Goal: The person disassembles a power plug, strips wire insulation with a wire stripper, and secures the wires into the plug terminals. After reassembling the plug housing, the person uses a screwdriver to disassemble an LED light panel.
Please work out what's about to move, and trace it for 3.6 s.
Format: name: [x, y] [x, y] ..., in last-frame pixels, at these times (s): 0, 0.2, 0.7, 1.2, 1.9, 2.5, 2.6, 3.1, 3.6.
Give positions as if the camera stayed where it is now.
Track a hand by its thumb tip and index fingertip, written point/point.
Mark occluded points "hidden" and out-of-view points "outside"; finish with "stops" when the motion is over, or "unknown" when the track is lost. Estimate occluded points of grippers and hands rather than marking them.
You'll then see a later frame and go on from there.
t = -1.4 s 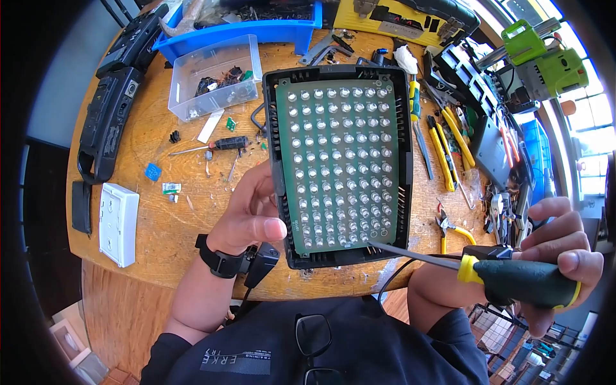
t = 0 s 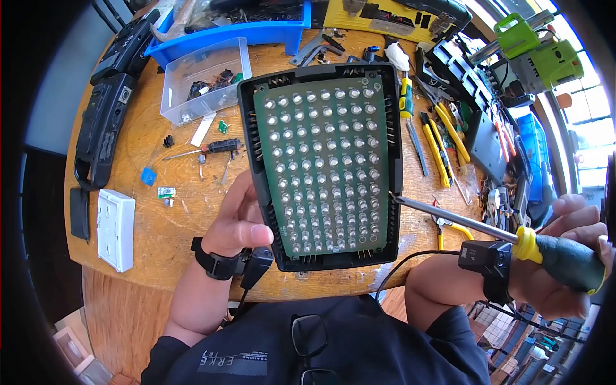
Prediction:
LED light panel in black housing: [324, 170] [324, 170] [325, 172] [326, 175] [334, 184] [341, 192] [341, 192] [340, 190] [337, 186]
screwdriver with green and yellow handle: [525, 244] [524, 242] [521, 237] [519, 236] [523, 194] [521, 197] [521, 198] [517, 209] [514, 218]
left hand: [259, 237]/[279, 160] [262, 243]/[280, 161] [262, 256]/[281, 159] [262, 268]/[283, 158] [269, 271]/[292, 167] [275, 274]/[304, 174] [278, 275]/[306, 175] [275, 277]/[301, 172] [272, 273]/[298, 172]
right hand: [571, 339]/[604, 244] [569, 339]/[602, 243] [562, 342]/[606, 245] [555, 334]/[597, 236] [603, 227]/[524, 204] unknown

